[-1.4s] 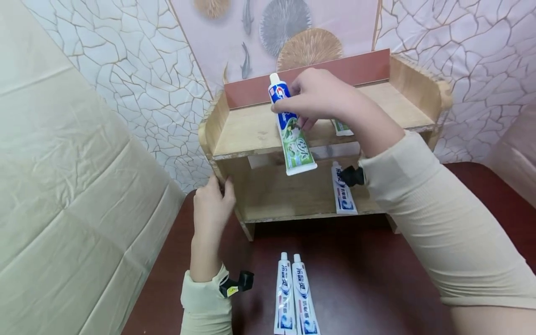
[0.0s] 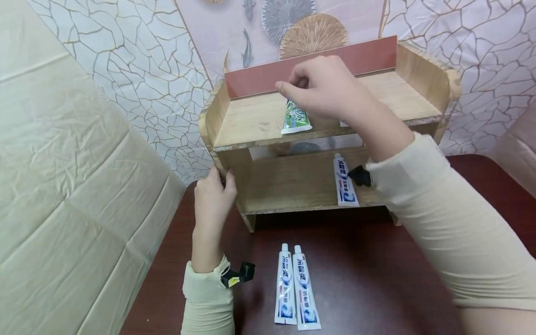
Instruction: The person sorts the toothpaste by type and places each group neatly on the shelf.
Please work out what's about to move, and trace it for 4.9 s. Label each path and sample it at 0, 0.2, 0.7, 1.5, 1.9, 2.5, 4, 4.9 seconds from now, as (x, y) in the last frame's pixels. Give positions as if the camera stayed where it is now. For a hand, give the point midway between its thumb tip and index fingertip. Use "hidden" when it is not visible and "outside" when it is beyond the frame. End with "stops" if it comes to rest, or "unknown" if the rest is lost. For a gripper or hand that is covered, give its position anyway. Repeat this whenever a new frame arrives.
right hand: (291, 94) (295, 121) (318, 182) (299, 233) (303, 237) (309, 233) (312, 245) (311, 250)

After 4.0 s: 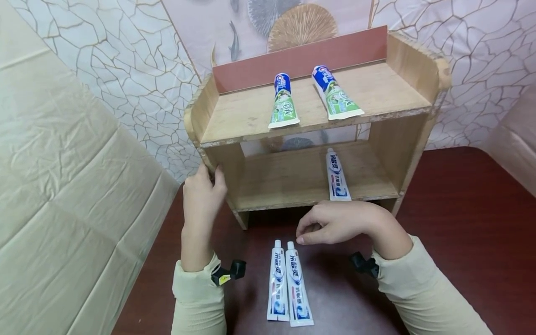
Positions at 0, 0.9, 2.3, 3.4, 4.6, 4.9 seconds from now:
white toothpaste tube: (296, 284) (296, 284) (296, 284) (297, 284) (307, 276) (306, 275)
right hand: (303, 242) (302, 246) (298, 255) (298, 263) stops

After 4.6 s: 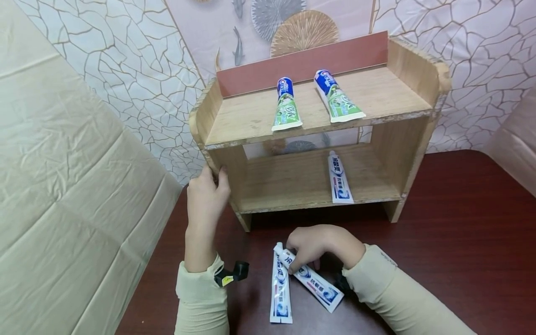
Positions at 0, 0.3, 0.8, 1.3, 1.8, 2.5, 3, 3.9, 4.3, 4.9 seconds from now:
white toothpaste tube: (309, 277) (309, 276) (307, 273) (306, 276) (307, 276) (302, 266) (298, 241) (291, 180) (292, 173) (291, 175)
right hand: (298, 268) (297, 266) (296, 263) (295, 266) (297, 265) (292, 255) (292, 228) (289, 169) (292, 159) (299, 170)

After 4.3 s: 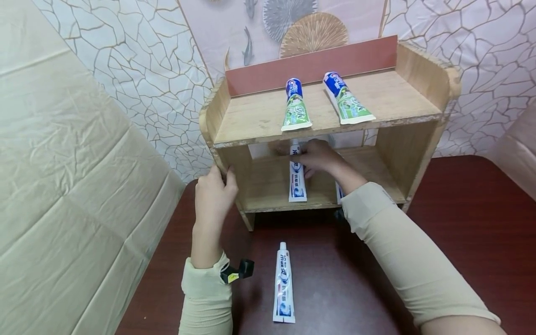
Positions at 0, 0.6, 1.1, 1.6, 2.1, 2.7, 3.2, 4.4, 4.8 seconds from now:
white toothpaste tube: (283, 283) (283, 283) (283, 283) (283, 283) (284, 281) (293, 279) stops
right hand: (298, 160) (304, 171) (301, 184) (288, 245) (283, 266) (288, 277) (292, 278) (297, 276) (297, 275)

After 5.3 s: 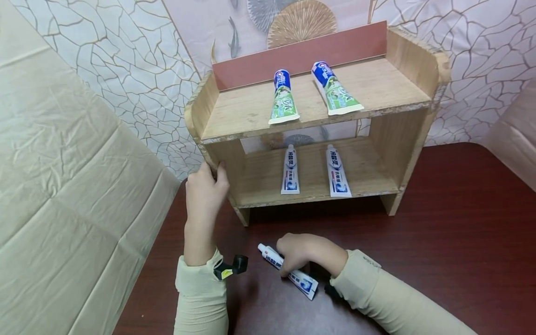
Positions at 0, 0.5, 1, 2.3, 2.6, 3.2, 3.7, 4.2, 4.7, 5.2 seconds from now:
white toothpaste tube: (288, 271) (287, 270) (288, 271) (286, 271) (280, 260) (272, 219) (258, 181) (255, 162) (252, 155) (253, 191)
right hand: (292, 269) (292, 269) (291, 269) (289, 270) (282, 261) (272, 219) (259, 183) (256, 167) (253, 160) (254, 193)

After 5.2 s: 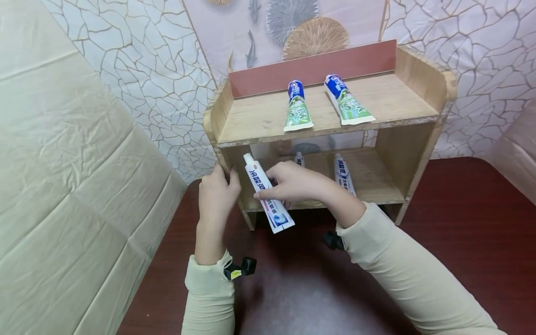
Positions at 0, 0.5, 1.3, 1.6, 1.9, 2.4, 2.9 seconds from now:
white toothpaste tube: (267, 194) (267, 184) (269, 183) stops
right hand: (266, 196) (266, 181) (274, 183) (277, 181) (278, 175) (287, 188) (318, 204)

